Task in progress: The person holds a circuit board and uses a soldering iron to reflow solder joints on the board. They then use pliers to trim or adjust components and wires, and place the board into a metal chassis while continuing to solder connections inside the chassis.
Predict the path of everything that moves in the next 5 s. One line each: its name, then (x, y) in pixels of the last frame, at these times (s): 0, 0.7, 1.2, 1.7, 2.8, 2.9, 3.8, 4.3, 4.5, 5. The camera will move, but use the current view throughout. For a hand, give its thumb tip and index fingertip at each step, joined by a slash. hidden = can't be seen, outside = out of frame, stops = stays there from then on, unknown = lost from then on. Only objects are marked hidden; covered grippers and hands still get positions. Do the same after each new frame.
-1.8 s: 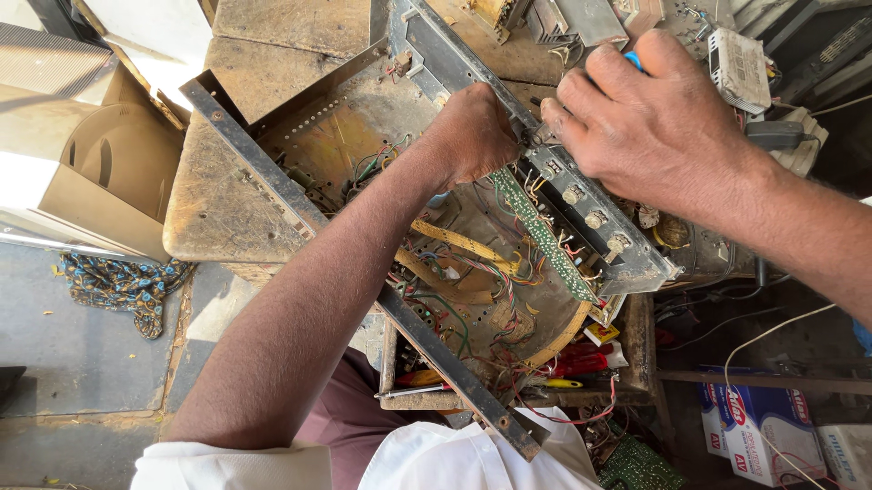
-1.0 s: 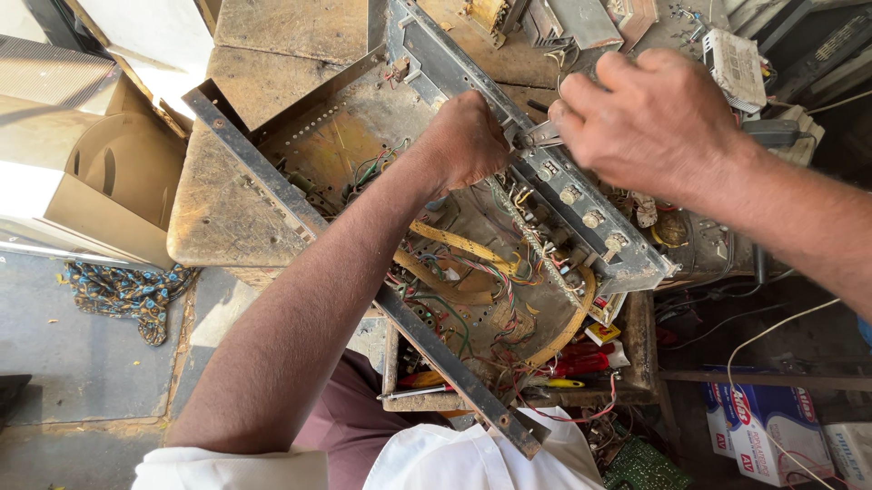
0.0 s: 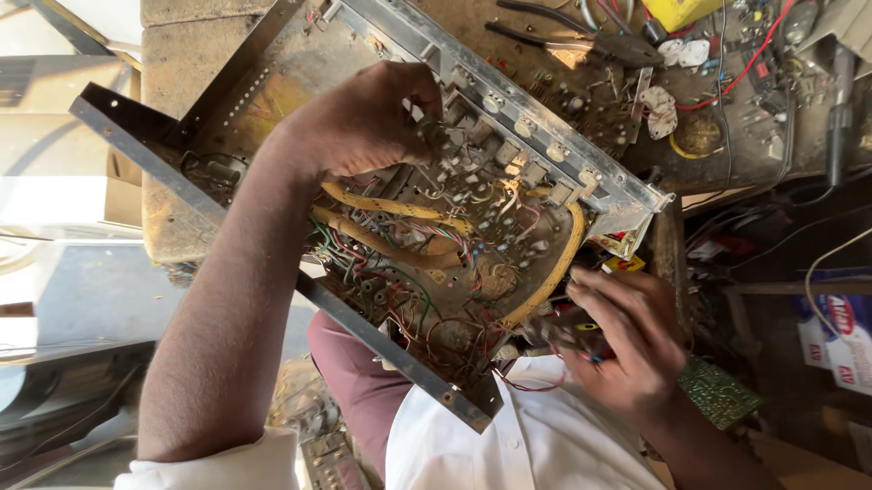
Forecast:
green circuit board with control knobs: (490, 197) (471, 187) (466, 176) (474, 173) (471, 199) (471, 199) (479, 195) (481, 192) (485, 186) (488, 189)
blue-handled wire cutter pliers: (570, 335) (523, 325) (496, 294) (498, 293) (497, 305) (497, 306) (512, 295) (522, 296) (529, 296) (533, 294)
left hand: (425, 161)/(429, 119) (413, 142)/(429, 95) (409, 126)/(430, 82) (406, 119)/(428, 85) (398, 159)/(412, 120) (398, 160)/(410, 120) (403, 151)/(416, 119) (415, 148)/(419, 115) (430, 149)/(436, 122) (431, 175)/(442, 145)
right hand: (558, 320)/(578, 285) (531, 332)/(521, 275) (520, 313)/(511, 257) (518, 303)/(519, 253) (517, 311)/(518, 266) (518, 312)/(519, 266) (533, 302)/(533, 258) (535, 293)/(536, 256) (535, 285)/(540, 252) (535, 285)/(545, 249)

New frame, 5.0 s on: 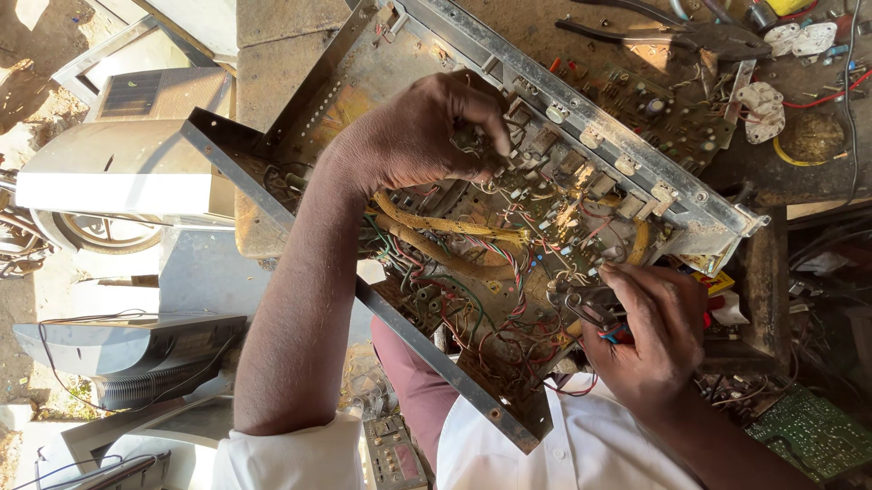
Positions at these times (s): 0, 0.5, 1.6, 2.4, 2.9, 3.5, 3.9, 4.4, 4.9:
green circuit board with control knobs: (550, 197) (544, 199) (546, 196) (543, 205) (547, 206) (536, 209) stops
blue-handled wire cutter pliers: (594, 312) (587, 311) (585, 313) (674, 322) (662, 326) (641, 301) (641, 291) (637, 284) (632, 284)
left hand: (490, 184)/(503, 154) (489, 179)/(513, 155) (490, 163)/(513, 110) unknown
right hand: (597, 301)/(609, 266) (594, 307)/(604, 268) (593, 309)/(604, 265) (675, 338)/(692, 287) (663, 343)/(685, 285) (641, 328)/(659, 272) (639, 322)/(659, 263) (638, 325)/(659, 263) (630, 325)/(660, 265)

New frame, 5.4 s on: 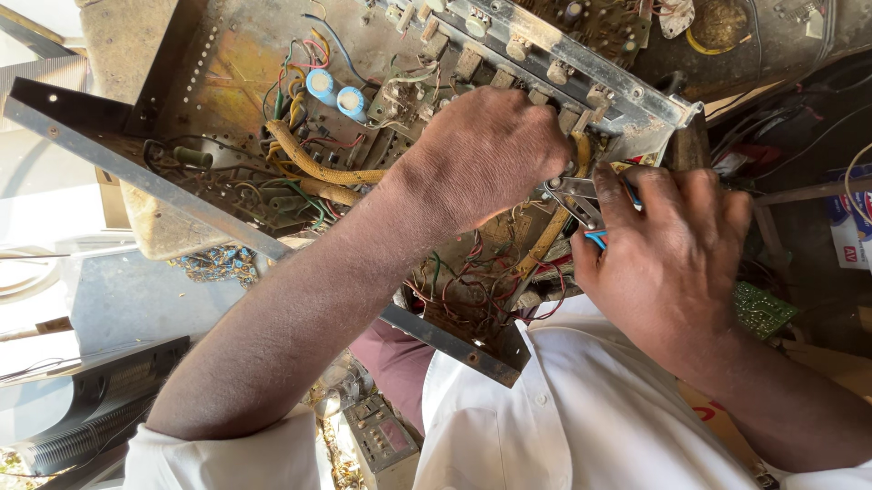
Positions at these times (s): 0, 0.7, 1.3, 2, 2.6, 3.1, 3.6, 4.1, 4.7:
green circuit board with control knobs: (477, 142) (477, 143) (479, 145) (475, 149) (492, 155) (487, 157) (492, 155) (492, 149) (490, 161)
blue-handled wire cutter pliers: (580, 201) (571, 207) (580, 203) (570, 205) (629, 197) (652, 238) (673, 225) (507, 204) (617, 229)
left hand: (520, 180)/(544, 160) (526, 186)/(538, 169) (529, 166)/(535, 157) (526, 170)/(532, 167) (498, 99)/(532, 63) (488, 131)/(519, 110) (500, 146)/(526, 134) (507, 148)/(517, 109) (491, 124)/(522, 121)
right hand: (582, 241)/(602, 173) (571, 239)/(584, 176) (588, 238)/(604, 181) (572, 239)/(586, 178) (618, 230)/(609, 216) (652, 253)/(626, 244) (663, 250)/(680, 235) (488, 203)/(508, 127) (622, 254)/(602, 230)

